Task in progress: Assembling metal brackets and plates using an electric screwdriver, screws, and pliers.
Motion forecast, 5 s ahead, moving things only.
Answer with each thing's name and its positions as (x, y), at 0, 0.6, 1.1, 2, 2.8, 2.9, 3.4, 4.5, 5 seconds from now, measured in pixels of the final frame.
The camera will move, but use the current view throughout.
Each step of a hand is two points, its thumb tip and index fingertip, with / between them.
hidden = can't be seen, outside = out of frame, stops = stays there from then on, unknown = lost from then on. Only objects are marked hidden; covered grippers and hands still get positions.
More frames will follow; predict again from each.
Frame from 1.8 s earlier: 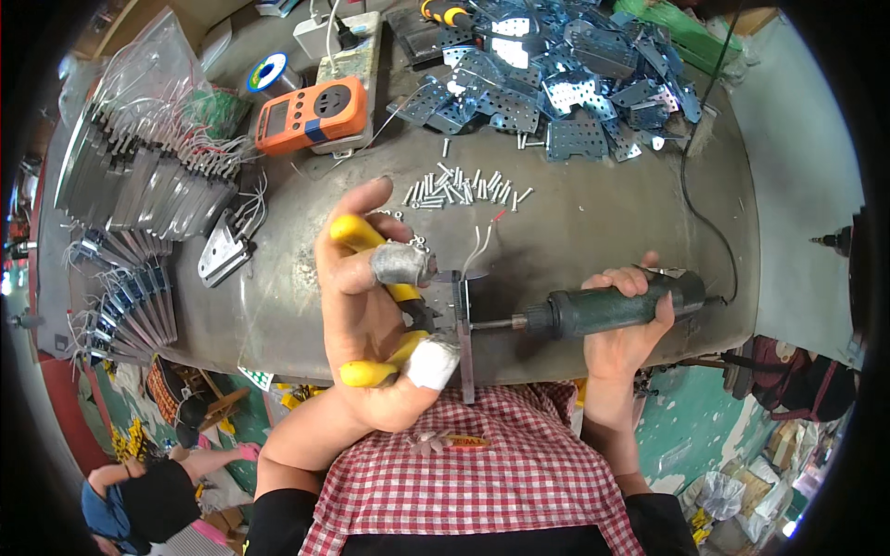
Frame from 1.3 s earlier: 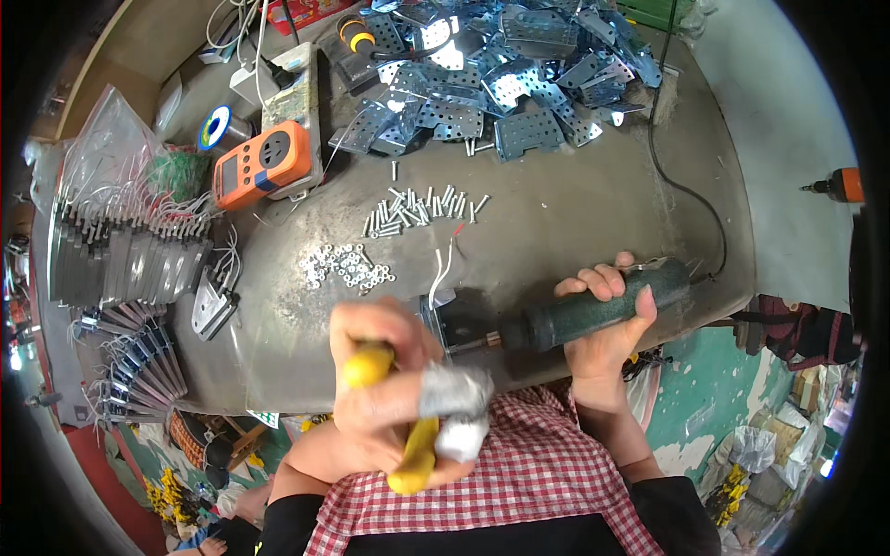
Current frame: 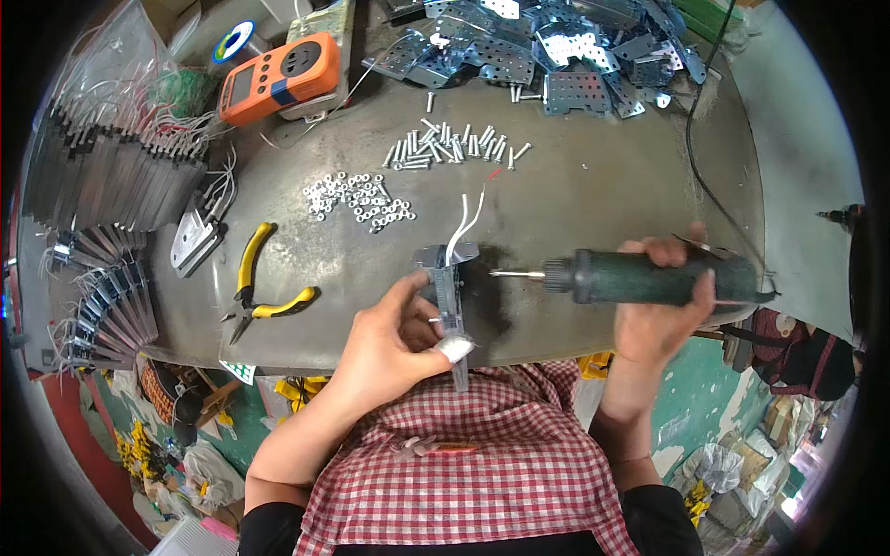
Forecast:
dark green electric screwdriver: (640, 278) (609, 279) (612, 279) (616, 290) (615, 289) (614, 288) (621, 261) (616, 256) (708, 209)
wired metal plate with brackets attached: (452, 317) (448, 316) (452, 315) (461, 284) (454, 284) (453, 282) (454, 283) (449, 284) (455, 300)
left hand: (458, 350)/(427, 281) (450, 348)/(434, 289) (452, 346)/(436, 289) (385, 264)/(380, 248) (432, 320)/(428, 305) (441, 329)/(435, 319) (465, 336)/(435, 319) (457, 340)/(431, 317) (443, 305)/(459, 241)
right hand: (711, 287)/(699, 229) (673, 269)/(656, 225) (672, 268)/(656, 229) (688, 281)/(666, 233) (689, 273)/(665, 238) (691, 272)/(665, 235) (692, 247)/(668, 205) (690, 238)/(666, 197) (730, 173)/(709, 159)

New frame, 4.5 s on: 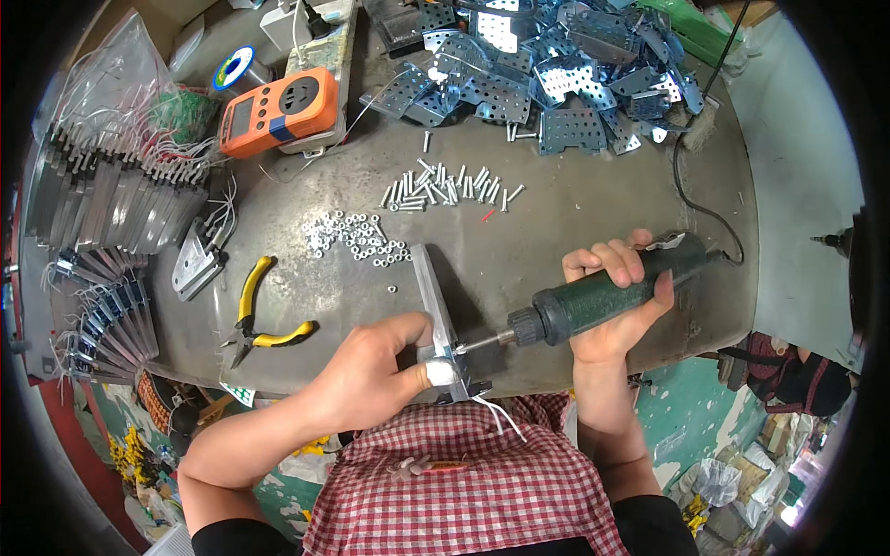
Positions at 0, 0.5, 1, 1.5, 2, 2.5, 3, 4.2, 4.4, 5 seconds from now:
dark green electric screwdriver: (601, 296) (694, 243) (696, 233) (698, 223) (699, 212) stops
wired metal plate with brackets attached: (439, 322) (444, 340) (201, 284) (163, 320) stops
tapered metal plate with white wires: (193, 264) (193, 264) (193, 264) (207, 254) (202, 290) (412, 348) (402, 325) (436, 331) (475, 311) (646, 244)
blue perforated metal bracket: hidden hidden hidden (646, 180) (522, 291) (411, 296) (413, 286) (447, 251) (472, 221) (653, 180)
left hand: (447, 375)/(423, 353) (433, 343)/(449, 285) (230, 316)/(202, 313) (215, 293)/(187, 274) (185, 304)/(193, 264) (398, 321)/(423, 310) (404, 324)/(408, 302) (432, 314)/(440, 268) (456, 312)/(477, 245) (529, 160)/(551, 142)
right hand: (674, 277)/(652, 237) (719, 207)/(699, 191) (599, 131)/(599, 106) (661, 164)/(657, 138) (542, 286)/(545, 264) (531, 206)/(526, 185) (447, 306)/(456, 289) (439, 309)/(428, 282) (469, 315)/(454, 266) (645, 270)/(677, 205)

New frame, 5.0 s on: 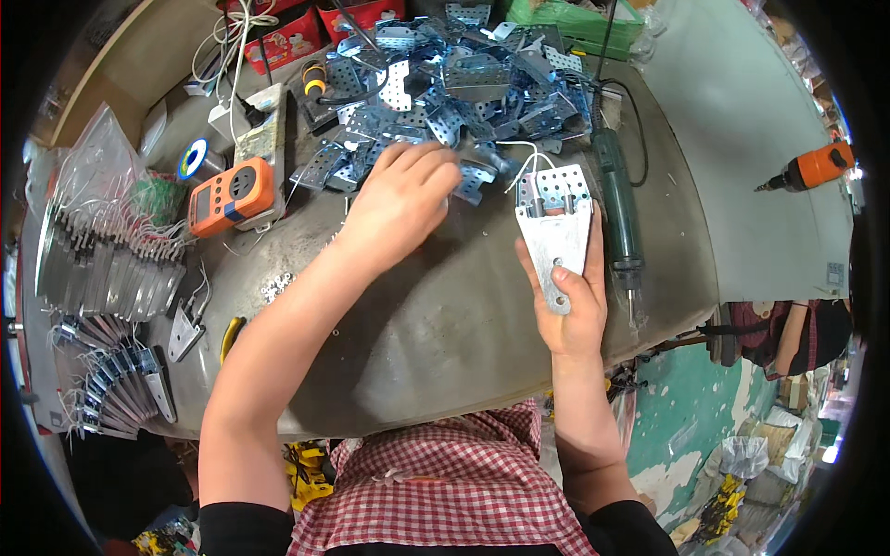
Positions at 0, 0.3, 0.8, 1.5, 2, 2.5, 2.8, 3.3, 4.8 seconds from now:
yellow-handled pliers: (234, 341) (234, 341) (234, 341) (234, 341) (262, 327) (278, 410) (284, 406) (250, 351) (233, 314)
tapered metal plate with white wires: (558, 250) (500, 289) (441, 355) (298, 445) (313, 435) (317, 430) (316, 430) (326, 435) (437, 392)
blue perforated metal bracket: (552, 189) (489, 237) (457, 270) (280, 402) (313, 383) (310, 372) (309, 372) (325, 381) hidden
blue perforated metal bracket: (470, 181) (414, 330) (398, 347) (398, 347) (398, 347) (398, 347) (398, 347) hidden (406, 353)
left hand: (433, 202)/(447, 181) (411, 349)/(422, 313) (487, 421)/(433, 345) (260, 425)/(303, 407) (310, 438)/(326, 423) (315, 436)/(329, 423) (312, 435)/(327, 422) (321, 443)/(335, 430) (378, 356)/(369, 332)
right hand: (558, 274)/(587, 205) (502, 332)/(521, 255) (441, 370)/(429, 335) (303, 374)/(264, 336) (299, 340)/(259, 302) (332, 401)/(266, 400) (332, 398)/(268, 398) (297, 368)/(227, 348) (437, 409)/(421, 336)

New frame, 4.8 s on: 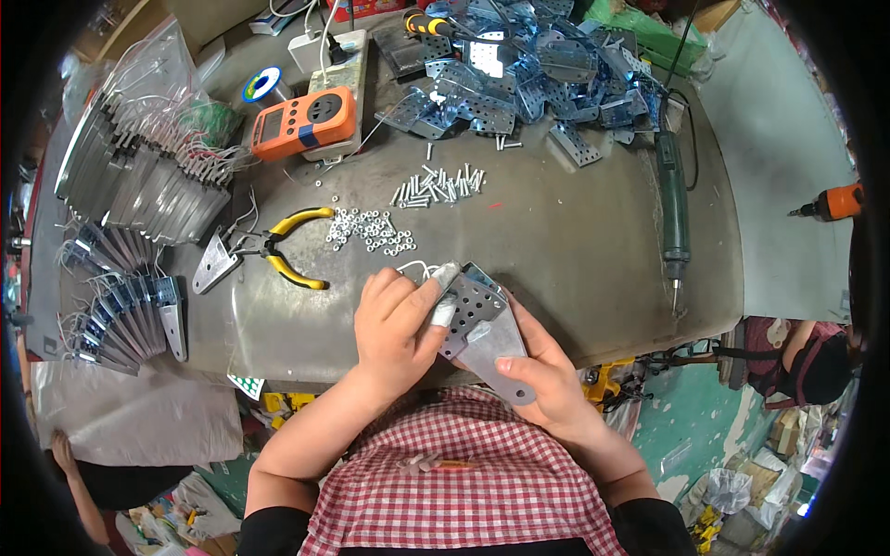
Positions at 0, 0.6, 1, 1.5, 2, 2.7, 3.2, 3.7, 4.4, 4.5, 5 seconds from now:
dark green electric screwdriver: (673, 202) (673, 202) (673, 202) (673, 202) (672, 185) (602, 301) (598, 300) (593, 300) (599, 302) (597, 302) (601, 296)
tapered metal plate with white wires: (496, 350) (514, 344) (506, 349) (500, 350) (473, 324) (453, 337) stops
blue perforated metal bracket: (470, 306) (491, 304) (480, 304) (480, 301) (457, 284) (442, 281) (440, 280) (437, 282) (440, 280) (435, 282) (439, 289)
left hand: (443, 305)/(441, 277) (448, 331)/(410, 264) (454, 312)/(444, 255) (444, 291)/(454, 252) (460, 322)/(453, 320) (442, 329)/(439, 329) (438, 332)/(431, 322) (400, 310)/(396, 292) (438, 331)/(421, 320) (446, 348)/(426, 322) (443, 356)/(434, 324)
right hand: (500, 365)/(487, 291) (525, 364)/(501, 285) (517, 361)/(493, 289) (514, 367)/(493, 296) (657, 227)/(674, 193) (669, 278)/(641, 243) (663, 281)/(637, 249) (657, 278)/(631, 247) (661, 279)/(637, 256) (656, 284)/(634, 257) (654, 281)/(639, 250)

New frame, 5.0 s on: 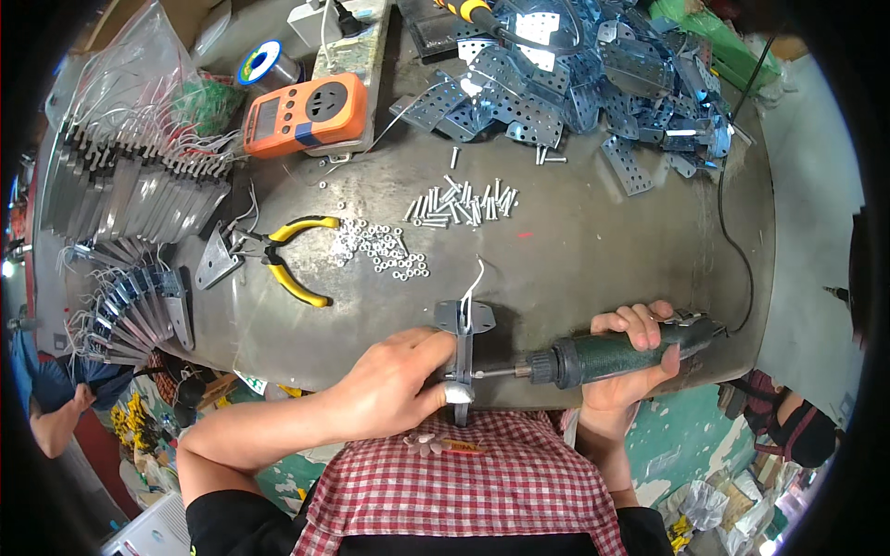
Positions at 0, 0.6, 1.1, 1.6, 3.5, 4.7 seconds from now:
dark green electric screwdriver: (619, 353) (620, 338) (611, 340) (612, 352) (616, 358) (636, 307)
tapered metal plate with white wires: (463, 368) (456, 368) (450, 371) (470, 318) (460, 324) (179, 296)
blue perforated metal bracket: (480, 317) (474, 308) (474, 327) (482, 395) (472, 398) hidden
blue perforated metal bracket: (451, 320) (444, 311) (437, 325) (455, 393) (448, 398) (175, 276)
left hand: (446, 391)/(440, 361) (456, 386)/(429, 344) (446, 409)/(443, 341) (377, 303)/(371, 278) (460, 384)/(451, 355) (191, 301)/(166, 303)
right hand: (676, 354)/(671, 311) (681, 339)/(667, 292) (678, 336)/(663, 298) (683, 346)/(669, 303) (690, 366)/(687, 322) (688, 303)/(671, 263)

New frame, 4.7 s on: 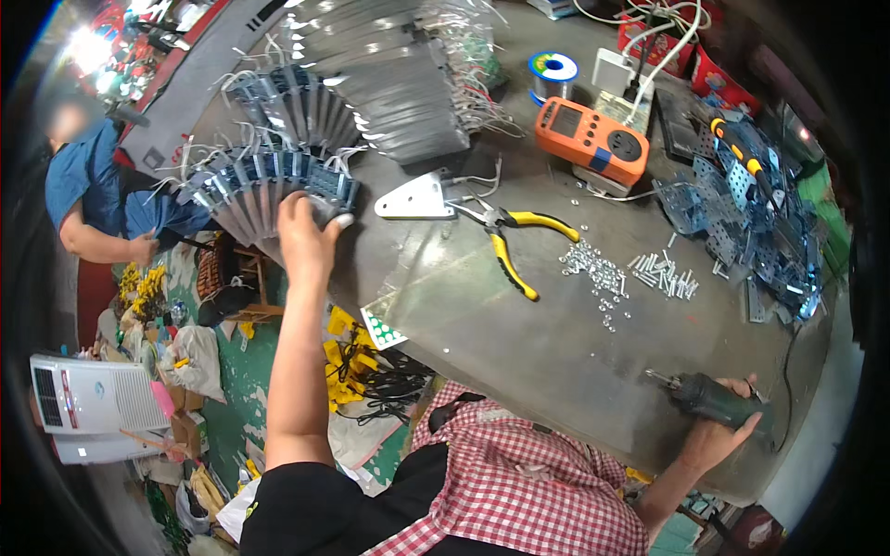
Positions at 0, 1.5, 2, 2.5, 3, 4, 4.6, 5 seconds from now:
dark green electric screwdriver: (720, 403) (704, 415) (738, 423) (770, 406) stops
tapered metal plate with white wires: (325, 206) (341, 224) stops
tapered metal plate with white wires: (416, 199) (416, 199) (416, 199) (414, 188) (560, 372) (584, 375) (560, 352) (570, 369)
blue perforated metal bracket: (756, 299) (756, 299) (756, 299) (753, 300) (693, 353) (617, 327) (582, 301) (594, 312)
small silver screw: hidden hidden hidden hidden hidden (635, 356) (598, 323) hidden
left hand: (336, 218)/(307, 203) (601, 387)/(613, 379) (529, 309)/(542, 282) (412, 215)/(411, 169) (559, 338)/(573, 312) (601, 343)/(611, 349) (570, 323)/(581, 313) (581, 333)/(592, 313)
right hand: (753, 411)/(753, 378) (746, 428)/(751, 387) (772, 408)/(769, 382) (744, 313)/(758, 299) (695, 372)/(705, 368) (643, 370)/(649, 356) (632, 311)/(646, 303) (610, 344)/(613, 327)

